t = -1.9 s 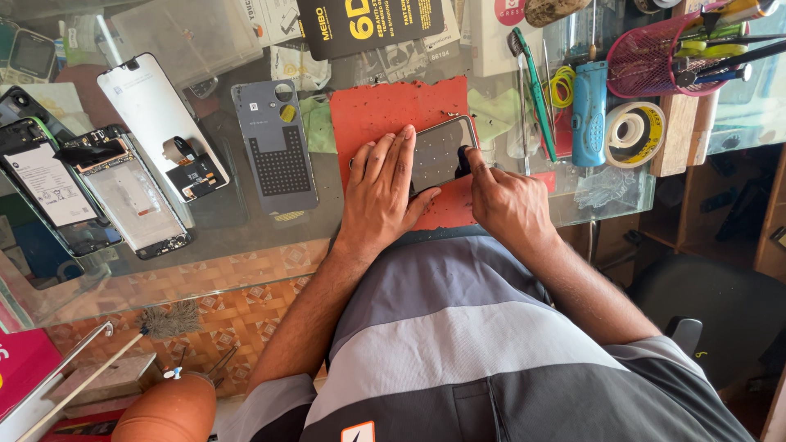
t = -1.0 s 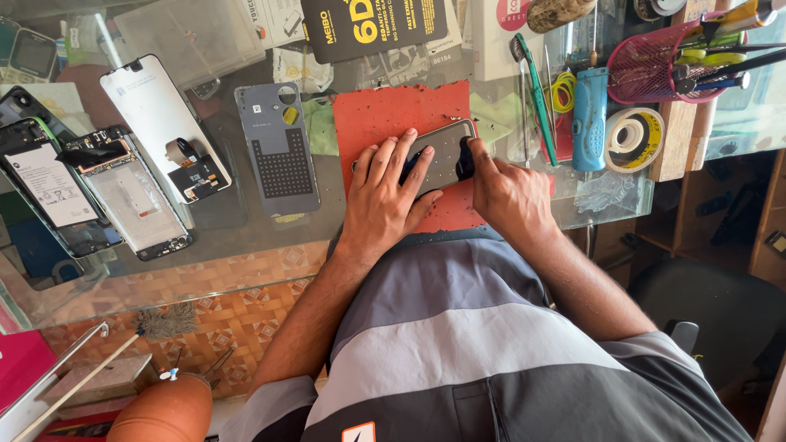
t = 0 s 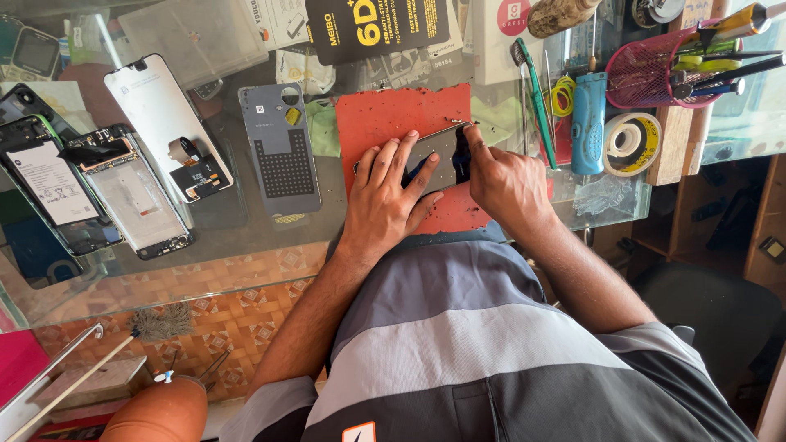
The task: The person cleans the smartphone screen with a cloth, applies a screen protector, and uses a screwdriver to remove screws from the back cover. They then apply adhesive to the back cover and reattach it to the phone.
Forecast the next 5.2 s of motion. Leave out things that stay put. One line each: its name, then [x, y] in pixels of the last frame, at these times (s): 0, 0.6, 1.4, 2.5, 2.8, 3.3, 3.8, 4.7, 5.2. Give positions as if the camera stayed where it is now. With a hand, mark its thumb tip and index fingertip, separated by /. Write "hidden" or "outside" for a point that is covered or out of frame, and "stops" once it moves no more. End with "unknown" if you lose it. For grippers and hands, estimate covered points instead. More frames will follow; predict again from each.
smartphone with open back: [419, 166] [421, 165] [420, 170] [422, 173] [422, 171] [423, 165] [419, 169] [421, 167] [438, 208]
left hand: [441, 194]/[435, 152] [422, 191]/[370, 132] [412, 211]/[383, 160] [411, 209]/[385, 167] [411, 208]/[383, 162] [414, 206]/[379, 161] [410, 215]/[373, 147] [398, 174]/[385, 128] [449, 200]/[438, 171]
right hand: [478, 159]/[471, 123] [504, 117]/[506, 78] [467, 147]/[463, 120] [495, 115]/[468, 129] [499, 127]/[464, 117] [493, 169]/[460, 114] [474, 148]/[464, 114] [441, 229]/[441, 177] [481, 186]/[478, 160]

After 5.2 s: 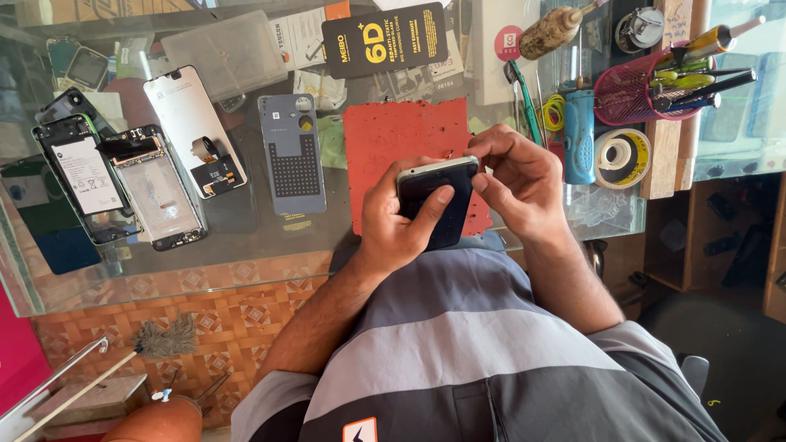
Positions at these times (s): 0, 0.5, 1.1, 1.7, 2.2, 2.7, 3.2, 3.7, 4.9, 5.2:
smartphone with open back: [436, 200] [443, 200] [436, 207] [438, 202] [438, 205] [443, 193] [442, 194] [445, 191] [399, 173] [418, 167]
left hand: [447, 192]/[437, 165] [455, 201]/[445, 174] [444, 190]/[438, 164] [421, 183]/[436, 163] [416, 180]/[435, 162] [427, 198]/[439, 163] [445, 189]/[442, 161] [450, 193]/[446, 163] [360, 138]/[384, 121] [365, 152]/[387, 122]
right hand: [476, 180]/[473, 157] [478, 180]/[479, 167] [472, 172]/[473, 159] [471, 165]/[470, 156] [484, 160]/[472, 154] [458, 175]/[463, 157] [449, 183]/[453, 155] [443, 176]/[451, 159] [446, 200]/[429, 176] [450, 197]/[441, 177]

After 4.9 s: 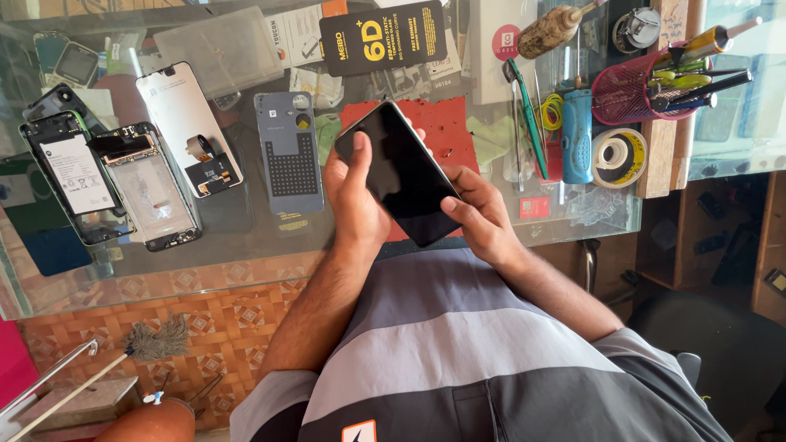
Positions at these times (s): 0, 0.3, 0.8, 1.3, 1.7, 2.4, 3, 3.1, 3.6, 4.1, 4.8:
smartphone with open back: [400, 173] [420, 168] [435, 151] [437, 149] [435, 148] [442, 152] [438, 149] [437, 149] [433, 148] [441, 147] [438, 152]
left hand: [362, 137]/[386, 121] [367, 152]/[388, 122] [417, 210]/[410, 133] [422, 205]/[412, 128] [420, 185]/[416, 130] [430, 194]/[432, 155] [416, 206]/[415, 135] [415, 205]/[414, 135] [394, 173]/[401, 128] [416, 177]/[405, 120] [415, 176]/[413, 128]
right hand: [447, 201]/[430, 176] [451, 198]/[442, 178] [462, 208]/[451, 159] [454, 210]/[451, 155] [457, 206]/[451, 157] [490, 171]/[457, 164] [473, 211]/[455, 161] [472, 211]/[454, 161] [470, 225]/[443, 150] [457, 220]/[438, 138] [438, 224]/[441, 147]

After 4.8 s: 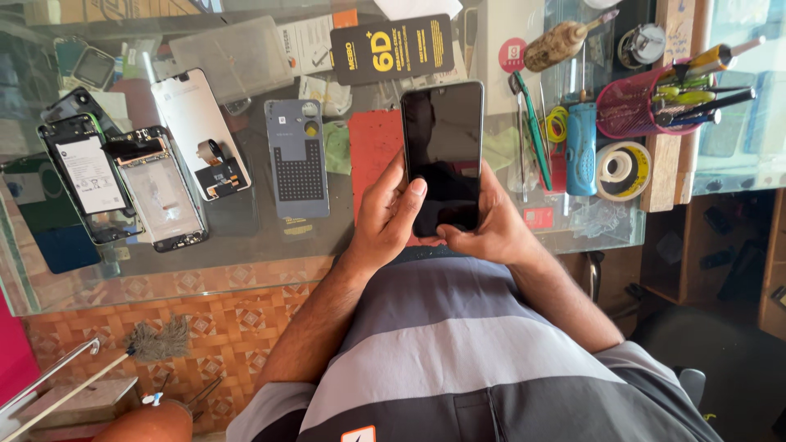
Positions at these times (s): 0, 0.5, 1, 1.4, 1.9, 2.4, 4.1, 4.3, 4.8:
smartphone with open back: [443, 160] [416, 184] [430, 176] [428, 171] [428, 170] [433, 164] [423, 164] stops
yellow and black glue tube: [705, 63] [705, 63] [705, 63] [705, 63] [705, 63] [705, 63] [465, 232] [461, 234] [421, 228]
small white glue cap: [747, 47] [747, 47] [747, 47] [747, 47] [747, 47] [747, 47] [429, 214] [411, 230] [381, 236]
left hand: [420, 183]/[420, 135] [386, 147]/[385, 126] [408, 209]/[394, 170] [425, 207]/[423, 161] [421, 201]/[421, 163] [424, 198]/[410, 150] [431, 238]/[421, 194] [418, 240]/[412, 220] [381, 220]/[380, 232]
right hand: [442, 231]/[447, 154] [436, 235]/[432, 193] [465, 188]/[434, 167] [461, 196]/[430, 167] [538, 150]/[537, 133] [545, 146]/[542, 138] [452, 196]/[436, 169] [464, 209]/[411, 197] [438, 225]/[419, 217]

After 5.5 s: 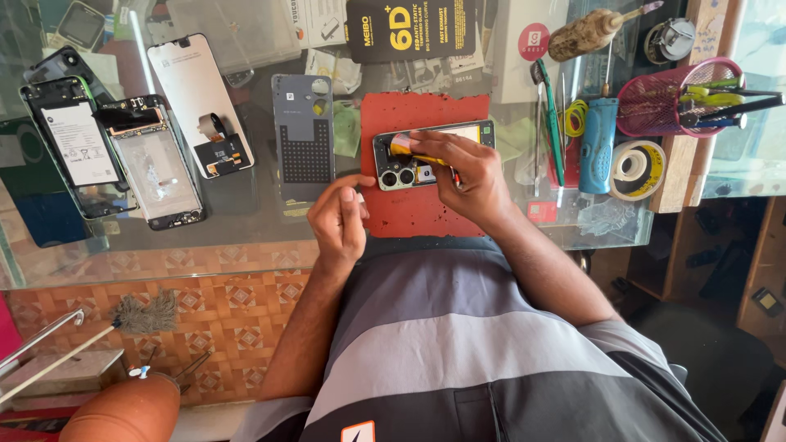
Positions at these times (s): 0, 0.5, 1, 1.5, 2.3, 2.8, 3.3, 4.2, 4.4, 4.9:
yellow and black glue tube: [426, 156] [425, 150] [439, 135] [420, 139] [409, 142] [406, 154] [404, 163] [410, 191] [415, 189] [404, 188]
small white glue cap: [362, 205] [352, 195] [346, 197] [345, 197] [351, 192] [353, 191] [357, 193] stops
left hand: [345, 186]/[363, 201] [345, 183]/[359, 205] [339, 183]/[354, 210] [338, 182]/[355, 204] [347, 179]/[366, 200] [350, 178]/[362, 207] [354, 178]/[366, 207] [354, 177]/[376, 164] [353, 176]/[375, 163] [355, 177]/[376, 195]
right hand: [437, 161]/[418, 142] [432, 146]/[428, 140] [441, 130]/[429, 113] [415, 144]/[424, 137] [422, 142]/[400, 118] [421, 152]/[400, 132] [423, 162]/[400, 140] [429, 190]/[408, 171] [434, 188]/[412, 172] [423, 185]/[399, 164]

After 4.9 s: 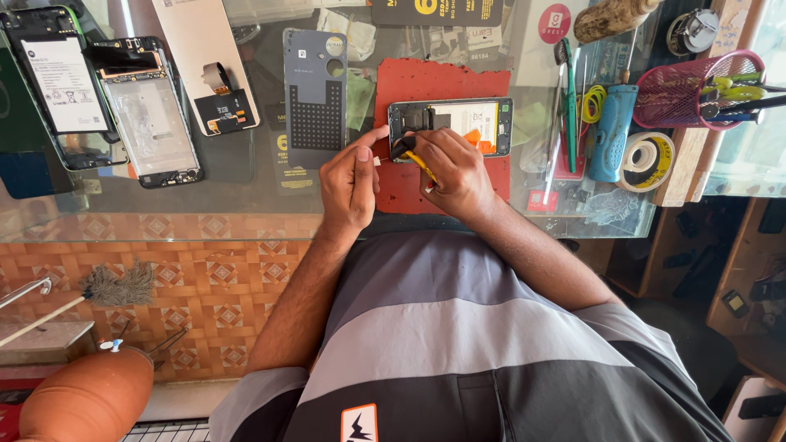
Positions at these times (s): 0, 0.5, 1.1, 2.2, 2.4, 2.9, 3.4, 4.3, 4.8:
yellow and black glue tube: [418, 161] [427, 164] [455, 168] [515, 165] [524, 163] [532, 151] [533, 123] [514, 108] [478, 109]
left hand: [363, 148]/[380, 170] [362, 146]/[382, 156] [361, 147]/[373, 170] [363, 144]/[383, 131] [364, 145]/[383, 131] [364, 145]/[383, 132] [364, 147]/[385, 146] [363, 149]/[369, 181] [364, 147]/[367, 186]
right hand: [431, 162]/[409, 138] [442, 173]/[424, 148] [469, 174]/[456, 150] [521, 169]/[516, 144] [530, 171]/[527, 144] [540, 157]/[537, 129] [540, 131]/[541, 103] [522, 114]/[519, 84] [483, 118]/[482, 86]

